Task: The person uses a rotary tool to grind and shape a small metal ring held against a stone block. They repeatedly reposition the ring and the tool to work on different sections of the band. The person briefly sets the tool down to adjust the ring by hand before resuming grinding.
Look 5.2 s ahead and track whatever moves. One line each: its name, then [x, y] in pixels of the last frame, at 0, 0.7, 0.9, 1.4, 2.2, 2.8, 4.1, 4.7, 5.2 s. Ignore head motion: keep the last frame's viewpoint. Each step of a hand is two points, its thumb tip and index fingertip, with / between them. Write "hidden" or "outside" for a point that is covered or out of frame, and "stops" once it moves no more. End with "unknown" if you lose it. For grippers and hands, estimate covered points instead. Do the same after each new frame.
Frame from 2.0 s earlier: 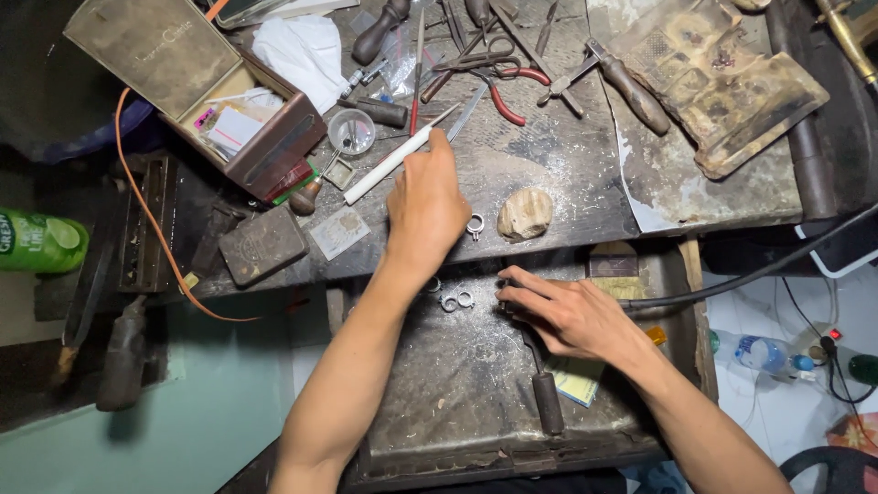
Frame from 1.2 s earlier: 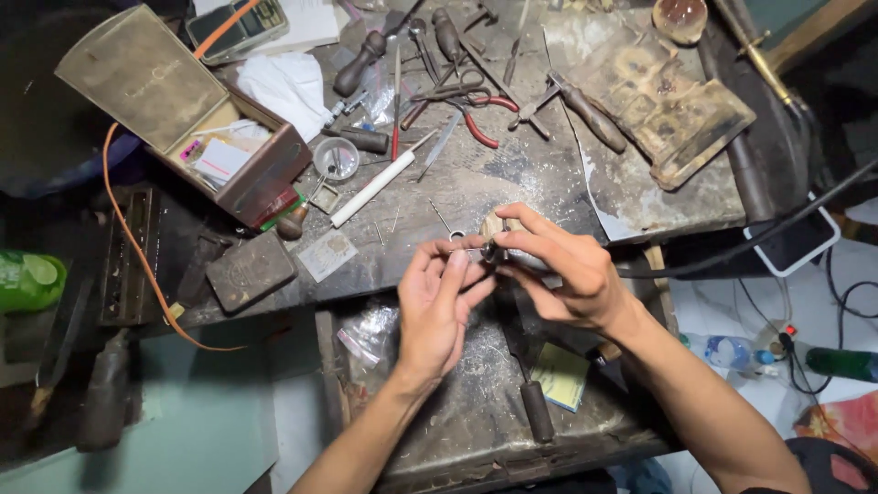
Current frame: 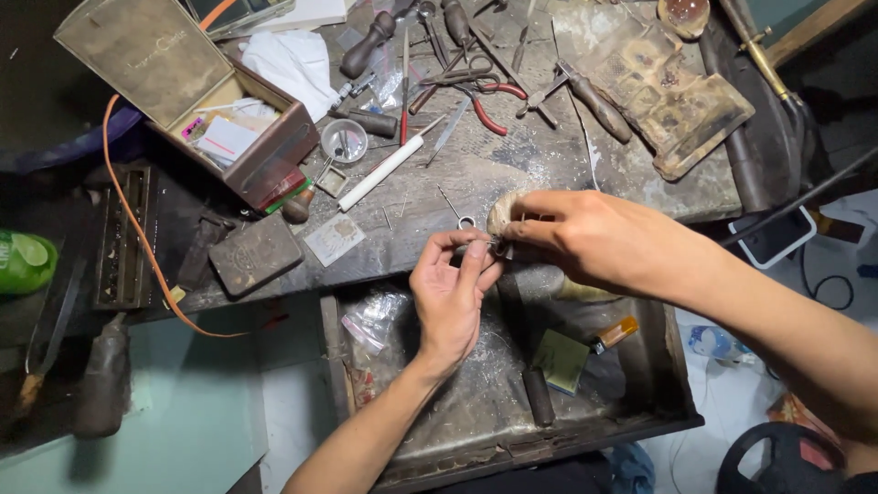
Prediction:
rotary tool handpiece with flexible shaft: [508, 250] [506, 248] [513, 254] [509, 251] [511, 256] [517, 262] [525, 271] [532, 273] [523, 273]
small T-shaped chuck key: hidden hidden hidden [510, 225] hidden hidden [537, 252] [534, 252] hidden
left hand: [474, 244]/[468, 240] [493, 257]/[485, 241] [493, 254]/[489, 248] [501, 268]/[486, 242] [502, 265]/[489, 246] [508, 269]/[494, 258] [537, 289]/[524, 255] [539, 286]/[525, 255] [525, 283]/[506, 273]
right hand: [531, 239]/[525, 242] [542, 241]/[519, 232] [553, 242]/[535, 238] [590, 232]/[508, 235] [552, 250]/[533, 249] [553, 257]/[552, 268] [538, 261]/[548, 268] [562, 260]/[566, 272] [558, 261]/[555, 271]

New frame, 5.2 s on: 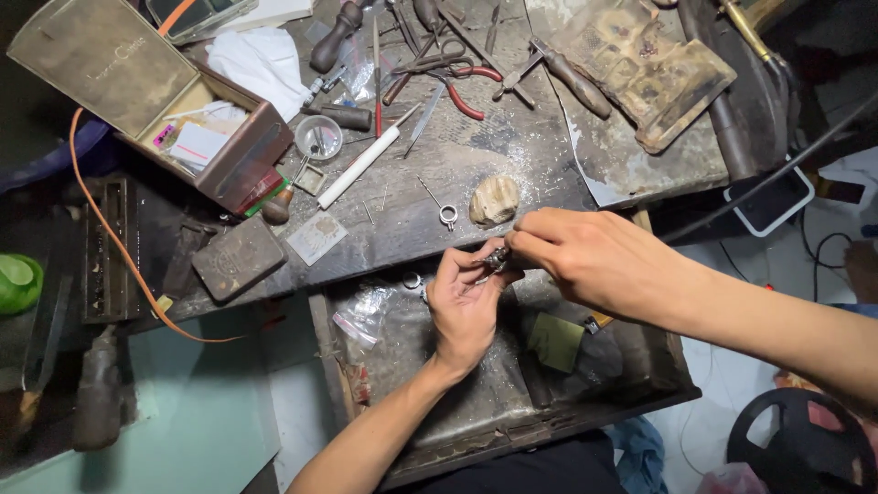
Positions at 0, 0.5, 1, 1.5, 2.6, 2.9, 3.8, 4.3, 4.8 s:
small T-shaped chuck key: hidden hidden hidden hidden [511, 261] [511, 260] [504, 256] [444, 209] [389, 167]
left hand: [508, 267]/[488, 259] [509, 271]/[491, 266] [504, 271]/[495, 272] [503, 270]/[486, 267] [508, 283]/[489, 281] [500, 285]/[488, 279] [499, 281]/[478, 285] [497, 268]/[472, 265] [481, 267]/[459, 260]
right hand: [538, 243]/[536, 254] [536, 250]/[541, 258] [538, 263]/[536, 268] [532, 247]/[533, 255] [544, 251]/[545, 261] [541, 251]/[540, 265] [534, 262]/[533, 266] [492, 228]/[492, 238] [424, 199]/[402, 178]

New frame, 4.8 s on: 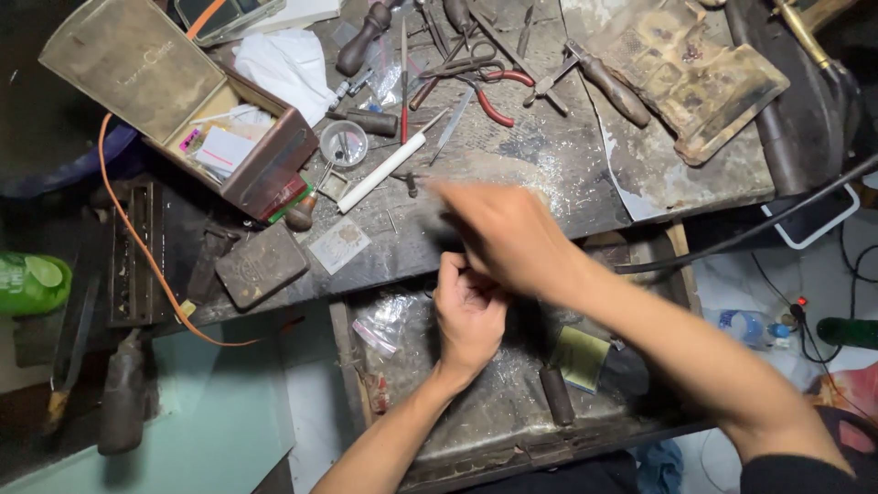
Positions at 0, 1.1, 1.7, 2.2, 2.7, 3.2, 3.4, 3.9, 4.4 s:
rotary tool handpiece with flexible shaft: hidden [607, 233] [615, 231] [612, 236] [594, 245] [612, 242] [630, 231] [643, 136] [628, 158]
white wax stick: [381, 173] [381, 173] [400, 154] [485, 237] [507, 259] [460, 236] [384, 177] [346, 197] [346, 197]
silver ring: [474, 225] [474, 225] [474, 225] [474, 225] [474, 225] [474, 225] [474, 225] [519, 182] [515, 187]
left hand: [506, 280]/[482, 272] [434, 217]/[430, 206] [397, 169]/[391, 144] [495, 247]/[488, 220] [512, 263]/[507, 237] [472, 239]/[462, 209] [442, 211]/[447, 185] [524, 188]/[523, 153] [517, 186]/[521, 175]
right hand: [451, 212]/[429, 190] [624, 225]/[644, 209] [607, 225]/[651, 205] [610, 231]/[642, 211] [577, 241]/[615, 225] [597, 238]/[636, 222] [617, 220]/[656, 211] [694, 92]/[672, 104] [626, 121]/[604, 157]

